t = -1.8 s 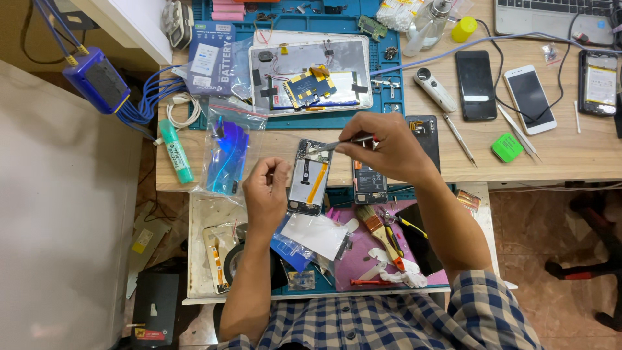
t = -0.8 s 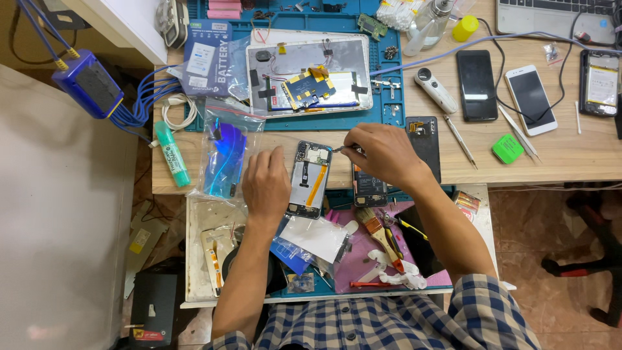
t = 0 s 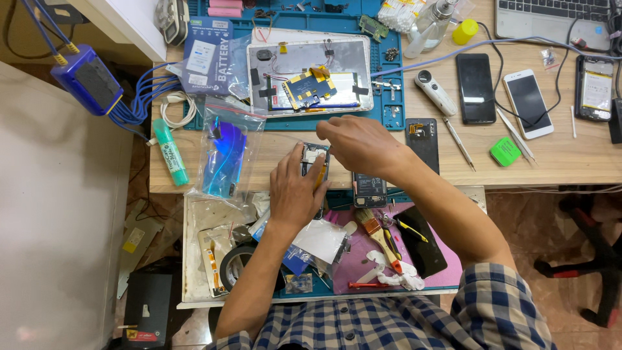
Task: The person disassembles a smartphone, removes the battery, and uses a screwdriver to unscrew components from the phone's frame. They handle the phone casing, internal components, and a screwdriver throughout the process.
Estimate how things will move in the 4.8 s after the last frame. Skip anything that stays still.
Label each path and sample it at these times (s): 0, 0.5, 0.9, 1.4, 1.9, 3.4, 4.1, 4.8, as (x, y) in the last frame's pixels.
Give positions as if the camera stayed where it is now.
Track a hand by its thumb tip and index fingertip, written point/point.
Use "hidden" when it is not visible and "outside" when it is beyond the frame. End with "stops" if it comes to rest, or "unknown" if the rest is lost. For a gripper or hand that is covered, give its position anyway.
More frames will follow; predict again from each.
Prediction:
precision screwdriver with red cap: (329, 142) (332, 142) (334, 141) hidden hidden (349, 143) stops
right hand: (333, 147)/(323, 136) (336, 145)/(322, 118) (340, 144)/(323, 124) (336, 143)/(327, 123) (341, 144)/(330, 132) (351, 147)/(349, 140) (347, 150)/(347, 147) (346, 148)/(346, 147)

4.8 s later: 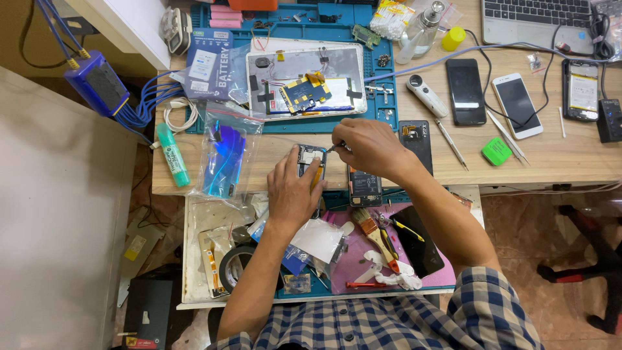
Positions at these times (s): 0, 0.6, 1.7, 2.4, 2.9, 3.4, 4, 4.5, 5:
right hand: (340, 147)/(341, 147) (337, 145)/(339, 148) (337, 148)/(333, 149) (336, 145)/(327, 134) (336, 149)/(323, 136) (340, 143)/(337, 140) (329, 145)/(329, 146) (315, 145)/(307, 135) (307, 143)/(302, 123)

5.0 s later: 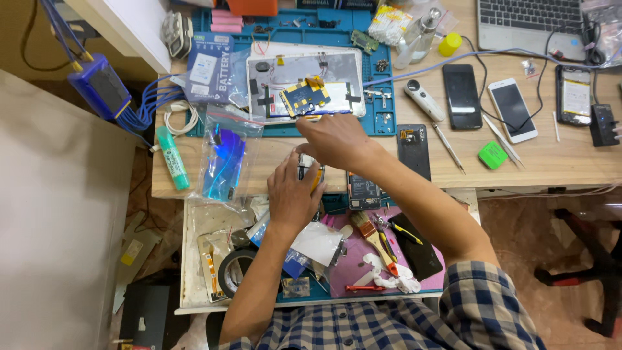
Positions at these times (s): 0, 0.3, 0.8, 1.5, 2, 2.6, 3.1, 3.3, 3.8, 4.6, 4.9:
precision screwdriver with red cap: hidden hidden hidden hidden hidden hidden (326, 140) (328, 139) (309, 145) (365, 130) (433, 134)
left hand: (323, 183)/(319, 165) (322, 183)/(318, 164) (322, 183)/(317, 164) (322, 183)/(318, 164) (323, 182)/(318, 164) (322, 183)/(318, 164) (321, 184)/(317, 164) (320, 181)/(313, 160) (279, 163)/(279, 165) (282, 159)/(280, 160) (337, 156)/(328, 160)
right hand: (306, 147)/(302, 127) (315, 146)/(302, 126) (319, 142)/(300, 125) (318, 147)/(305, 122) (320, 142)/(309, 129) (323, 143)/(312, 128) (328, 144)/(320, 137) (326, 143)/(324, 138) (310, 145)/(308, 140) (361, 131)/(360, 126) (431, 131)/(436, 128)

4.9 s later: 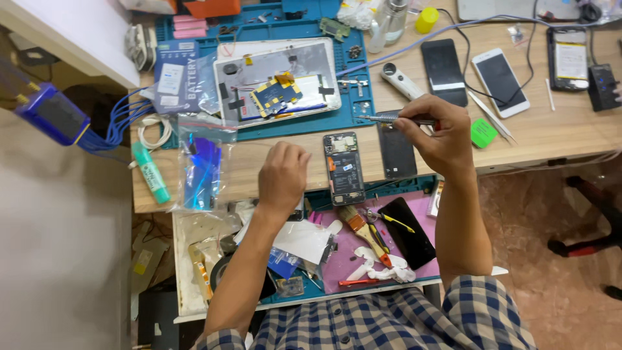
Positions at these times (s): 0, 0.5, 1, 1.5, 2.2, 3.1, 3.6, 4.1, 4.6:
precision screwdriver with red cap: (400, 121) (466, 142) (413, 147) (298, 150) (295, 151) (278, 148) (268, 147) (271, 144) hidden
opened phone frame with orange flex cable: (294, 199) (294, 199) (294, 199) (280, 183) stops
left hand: (311, 154)/(303, 158) (396, 152)/(389, 152) (343, 168)/(353, 161) (287, 181)/(267, 157) (286, 183)/(265, 157) (286, 183)/(267, 158) (287, 184)/(264, 155) (287, 185)/(250, 150) (286, 184)/(251, 148)
right hand: (398, 118)/(402, 114) (469, 140)/(475, 138) (413, 146)/(417, 140) (290, 151)/(289, 148) (286, 151)/(287, 149) (270, 148)/(261, 144) (273, 147)/(259, 135) (270, 151)/(260, 131) (269, 144)/(261, 133)

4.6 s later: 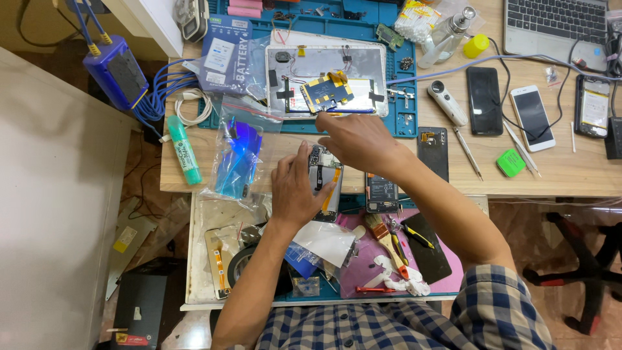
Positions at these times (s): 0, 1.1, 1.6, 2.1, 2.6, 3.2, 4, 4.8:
right hand: (330, 141)/(324, 127) (337, 142)/(327, 129) (336, 142)/(315, 121) (330, 150)/(316, 125) (333, 142)/(324, 130) (335, 149)/(322, 133) (337, 143)/(317, 122) (331, 153)/(326, 131)

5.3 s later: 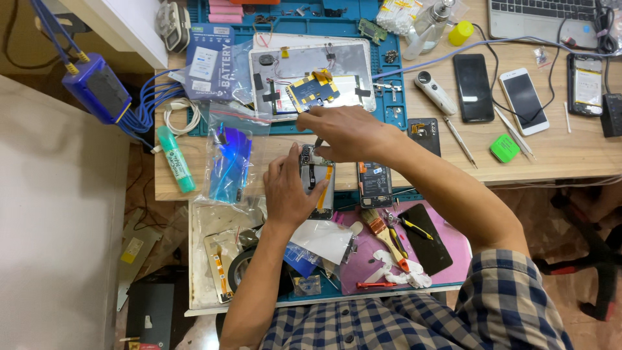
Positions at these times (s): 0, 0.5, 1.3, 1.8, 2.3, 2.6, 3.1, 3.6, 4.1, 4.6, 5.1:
precision screwdriver with red cap: (318, 142) (320, 141) (323, 143) (331, 142) (321, 137) (320, 138) (304, 138) hidden hidden hidden hidden
left hand: (324, 181)/(297, 146) (323, 180)/(297, 144) (324, 181)/(298, 145) (306, 164)/(307, 161) (315, 175)/(311, 179) (314, 173)/(309, 177) (315, 175)/(310, 176) (314, 175)/(307, 177) stops
right hand: (319, 148)/(301, 126) (321, 145)/(305, 124) (327, 144)/(309, 131) (323, 149)/(321, 145) (321, 137)/(320, 138) (321, 137)/(320, 138) (311, 137)/(302, 136) (311, 135)/(298, 123) (309, 138)/(298, 120) (307, 135)/(301, 123) (315, 139)/(299, 123)

